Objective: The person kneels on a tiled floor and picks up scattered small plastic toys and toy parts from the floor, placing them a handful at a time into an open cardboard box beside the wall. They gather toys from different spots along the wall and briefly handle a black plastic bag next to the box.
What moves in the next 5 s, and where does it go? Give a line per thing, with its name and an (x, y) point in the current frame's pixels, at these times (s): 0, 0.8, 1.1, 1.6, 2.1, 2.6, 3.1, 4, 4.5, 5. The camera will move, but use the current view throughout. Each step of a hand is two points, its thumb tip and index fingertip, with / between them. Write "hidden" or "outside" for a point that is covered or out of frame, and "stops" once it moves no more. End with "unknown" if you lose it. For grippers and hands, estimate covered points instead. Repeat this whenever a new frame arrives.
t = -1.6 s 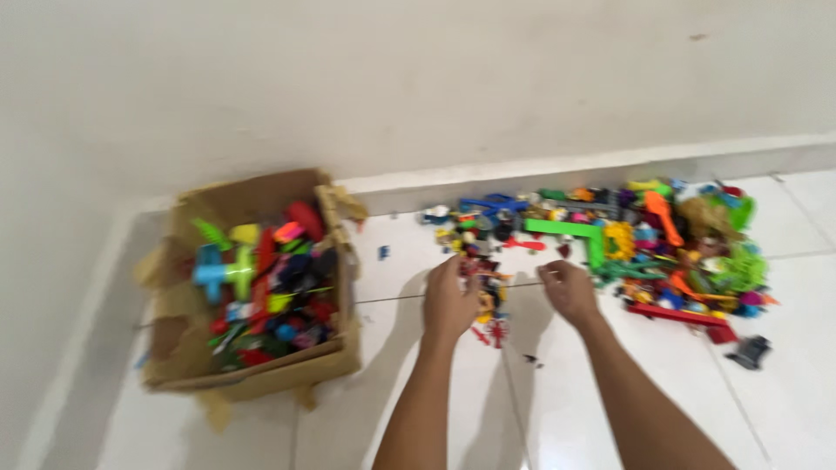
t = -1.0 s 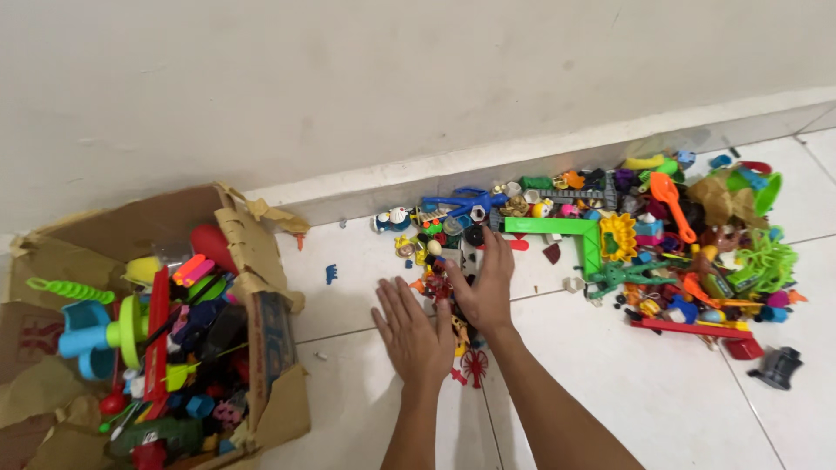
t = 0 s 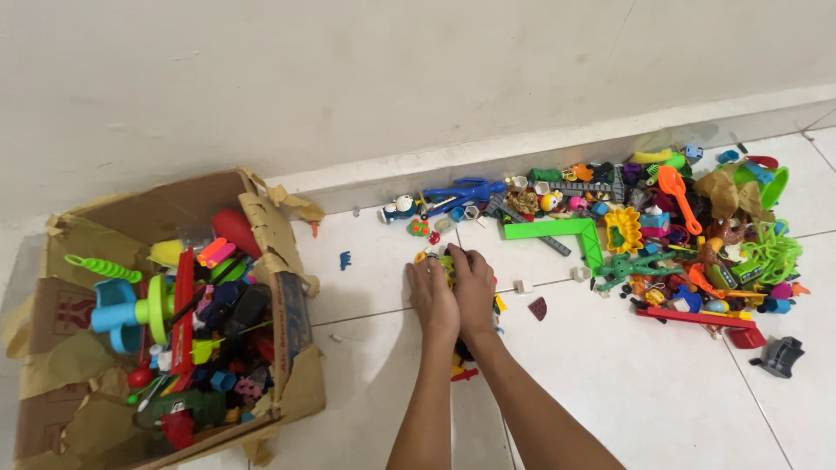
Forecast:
handful of small yellow, black and mixed toys: (445, 266) (448, 285) (413, 227) (40, 207) (76, 288) hidden hidden hidden hidden hidden
black toy gun with orange tip: (246, 311) (246, 311) (246, 311) (236, 305) (226, 299) (216, 293) (98, 257) (157, 337) (185, 359) (175, 325)
left hand: (434, 261)/(423, 257) (417, 271)/(448, 270) (378, 210)/(419, 209) outside/(113, 177) (107, 271)/(131, 275) (100, 299)/(120, 291) (77, 243)/(127, 266) (153, 311)/(131, 270) (143, 309)/(96, 264) (234, 217)/(165, 190)
right hand: (443, 275)/(451, 244) (432, 288)/(457, 267) (400, 230)/(435, 207) (32, 214)/(84, 165) (111, 291)/(96, 239) (203, 312)/(199, 288) (64, 236)/(77, 188) (172, 396)/(176, 330) (219, 374)/(212, 326) (291, 306)/(283, 280)

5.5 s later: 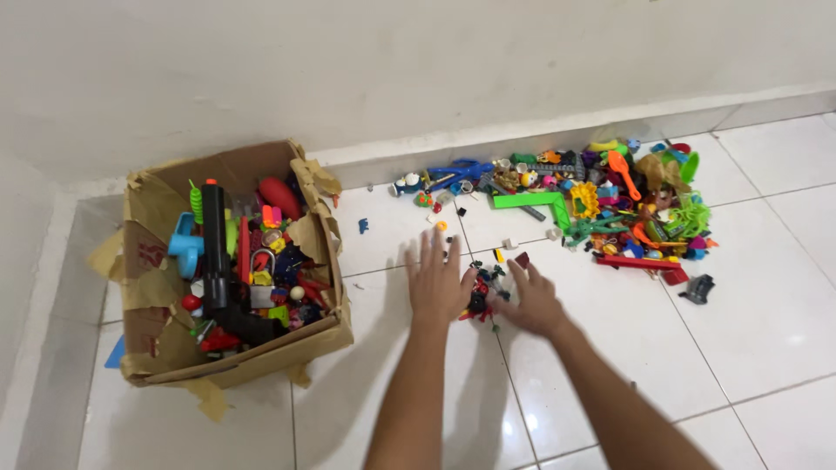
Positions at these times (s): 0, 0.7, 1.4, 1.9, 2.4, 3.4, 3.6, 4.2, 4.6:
handful of small red, orange and black toys: (479, 291) (454, 246) (463, 239) (457, 256) (458, 265) (389, 205) (291, 220) (273, 258) (287, 292)
left hand: (475, 269)/(452, 233) (421, 245)/(372, 236) (469, 236)/(453, 218) (430, 232)/(449, 235) (441, 250)/(439, 248) (363, 175)/(383, 191) (261, 195)/(275, 205) (259, 260)/(258, 270) (443, 260)/(436, 233)
right hand: (488, 301)/(510, 259) (475, 246)/(501, 208) (461, 243)/(462, 215) (454, 262)/(462, 237) (454, 282)/(452, 254) (376, 198)/(384, 197) (279, 222)/(286, 211) (299, 282)/(292, 269) (444, 295)/(431, 257)

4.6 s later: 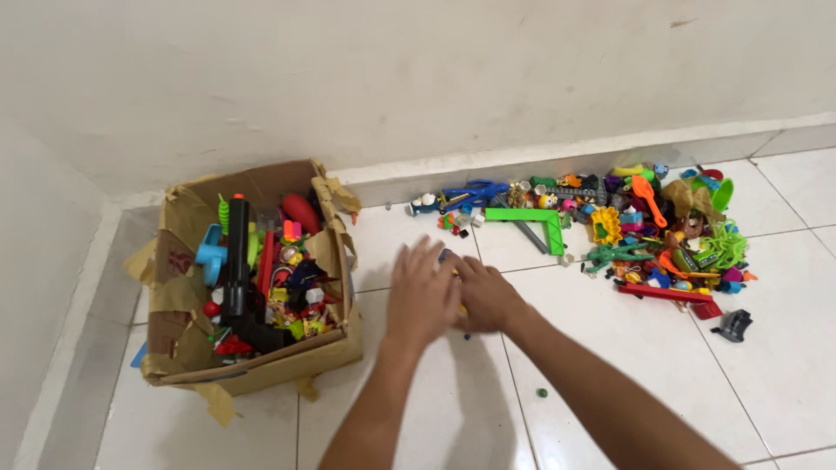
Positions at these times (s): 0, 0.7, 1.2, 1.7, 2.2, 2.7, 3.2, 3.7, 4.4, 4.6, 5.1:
green L-shaped piece bunched with blue toy: (533, 215) (533, 215) (533, 215) (533, 215) (533, 215) (533, 215) (533, 215) (533, 215) (533, 215) (533, 215) (485, 208)
long red plastic piece: (666, 294) (666, 294) (666, 294) (666, 294) (666, 294) (666, 294) (614, 309) (556, 307) (525, 298) stops
dark grey chunky toy part: (734, 325) (734, 325) (734, 325) (734, 325) (734, 325) (705, 306) (679, 289) hidden hidden hidden hidden
left hand: (452, 284)/(447, 257) (495, 333)/(484, 297) (551, 377)/(555, 342) (580, 307)/(569, 274) (570, 313)/(554, 272) (517, 281)/(516, 242) (512, 297)/(508, 262) (508, 313)/(484, 282) (493, 268)/(472, 243) (477, 232)/(469, 206) (442, 225)/(403, 213)
right hand: (454, 319)/(443, 280) (507, 305)/(497, 278) (610, 310)/(611, 280) (736, 353)/(747, 327) (807, 252)/(820, 246) (705, 298)/(758, 305) (615, 286)/(657, 286) (553, 271)/(586, 257) (563, 238)/(596, 229) (546, 235)/(586, 223) (497, 221)/(523, 190)

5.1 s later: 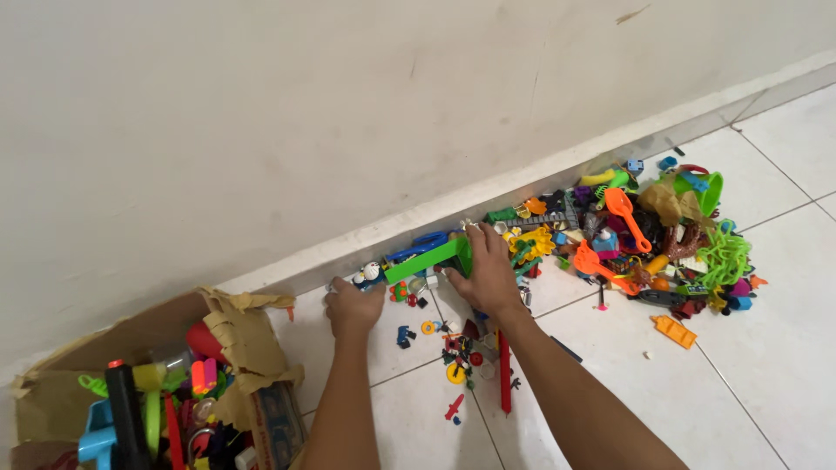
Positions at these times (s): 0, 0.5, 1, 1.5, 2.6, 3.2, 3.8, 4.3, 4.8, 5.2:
green L-shaped piece bunched with blue toy: (428, 258) (421, 268) (429, 277) (353, 245) (170, 355) (172, 402) stops
beige square building plate: hidden hidden hidden hidden (229, 368) hidden hidden (332, 306) (348, 305) (362, 304)
grey T-shaped girder piece: (461, 309) (461, 309) (461, 309) (461, 309) (461, 309) (461, 309) (461, 309) (461, 309) (451, 310) (450, 291)
left hand: (383, 286)/(333, 280) (426, 273)/(395, 261) (429, 277)/(412, 260) (347, 244)/(330, 228) (84, 377)/(108, 392) (81, 398)/(89, 408) (298, 320)/(284, 298) (338, 318)/(309, 299) (347, 324)/(344, 316) (345, 302)/(357, 294)
right hand: (447, 272)/(470, 225) (436, 280)/(434, 235) (434, 287)/(441, 253) (347, 262)/(363, 223) (71, 437)/(155, 376) (115, 396)/(145, 388) (418, 284)/(426, 274) (475, 293)/(479, 286) (454, 300)/(455, 292) (456, 324)/(463, 311)

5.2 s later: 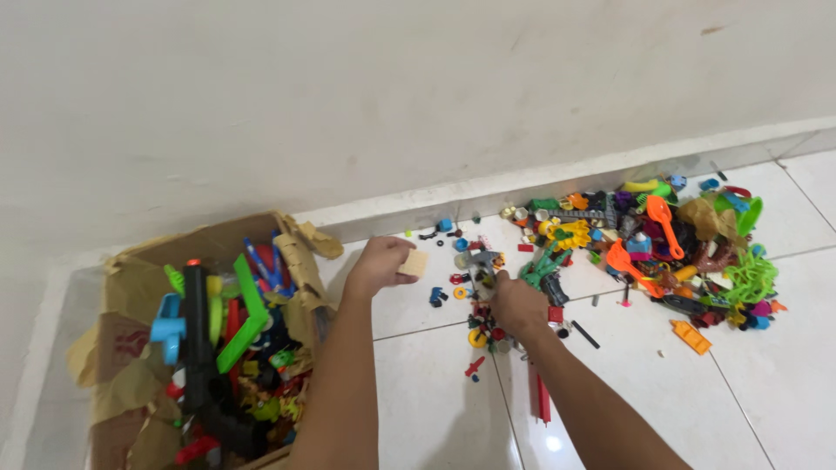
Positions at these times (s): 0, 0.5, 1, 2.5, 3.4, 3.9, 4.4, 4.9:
long red plastic piece: (542, 396) (542, 396) (542, 396) (542, 290) (520, 351) stops
beige square building plate: (413, 264) (342, 231) hidden (221, 338) stops
grey T-shaped girder piece: (490, 272) (375, 223) (205, 312) (222, 339) stops
yellow toy bunched with green figure: (564, 236) (564, 236) (564, 236) (564, 236) (522, 235) (519, 249) (416, 194) (225, 280)
left hand: (406, 254)/(415, 251) (327, 230)/(339, 217) (166, 330)/(174, 322) (480, 326)/(468, 284) (469, 285)/(469, 270) (447, 302)/(452, 287) (362, 257)/(358, 238) (178, 303)/(164, 297)
right hand: (498, 295)/(505, 286) (379, 238)/(370, 219) (196, 314)/(196, 289) (520, 324)/(527, 284) (493, 284)/(493, 255) (493, 292)/(500, 275) (393, 247)/(398, 229) (240, 362)/(219, 339)

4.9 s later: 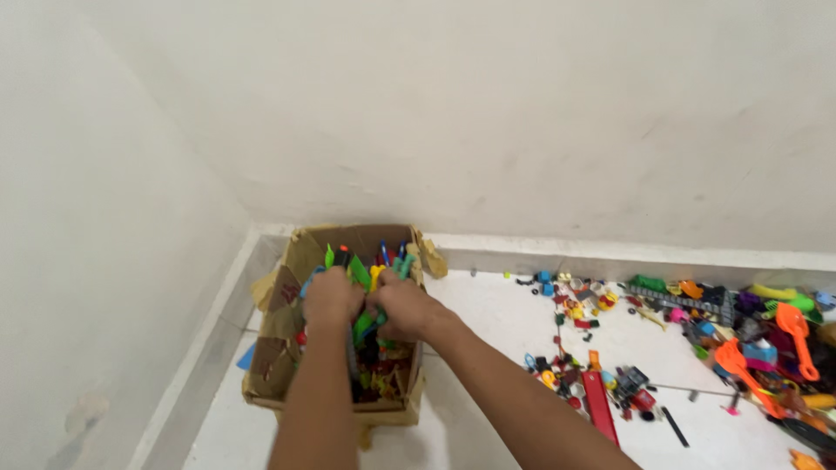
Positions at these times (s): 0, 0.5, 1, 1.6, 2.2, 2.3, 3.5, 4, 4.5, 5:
grey T-shaped girder piece: (686, 303) (686, 303) (686, 303) (686, 303) (683, 304) (663, 300) (644, 319) stops
handful of small blue and red toy pieces: (545, 283) (545, 283) (545, 283) (545, 283) (545, 283) (561, 297) (550, 331) (522, 330) (482, 289) (340, 276)
handful of small mixed toy bricks: (584, 300) (584, 300) (584, 300) (584, 300) (594, 303) (589, 306) (587, 337) (593, 340) (575, 314) (387, 274)
left hand: (355, 281)/(345, 275) (425, 252)/(421, 237) (468, 265)/(471, 259) (503, 295)/(503, 286) (558, 305)/(552, 279) (565, 309)/(562, 280) (556, 329)/(555, 321) (537, 305)/(542, 315) (494, 268)/(502, 271) (352, 272)/(345, 261)
right hand: (387, 337)/(377, 315) (438, 272)/(433, 255) (552, 288)/(540, 277) (678, 343)/(682, 335) (588, 311)/(598, 287) (586, 310)/(593, 289) (574, 340)/(585, 324) (583, 338)/(596, 334) (563, 306)/(572, 304) (367, 267)/(376, 276)

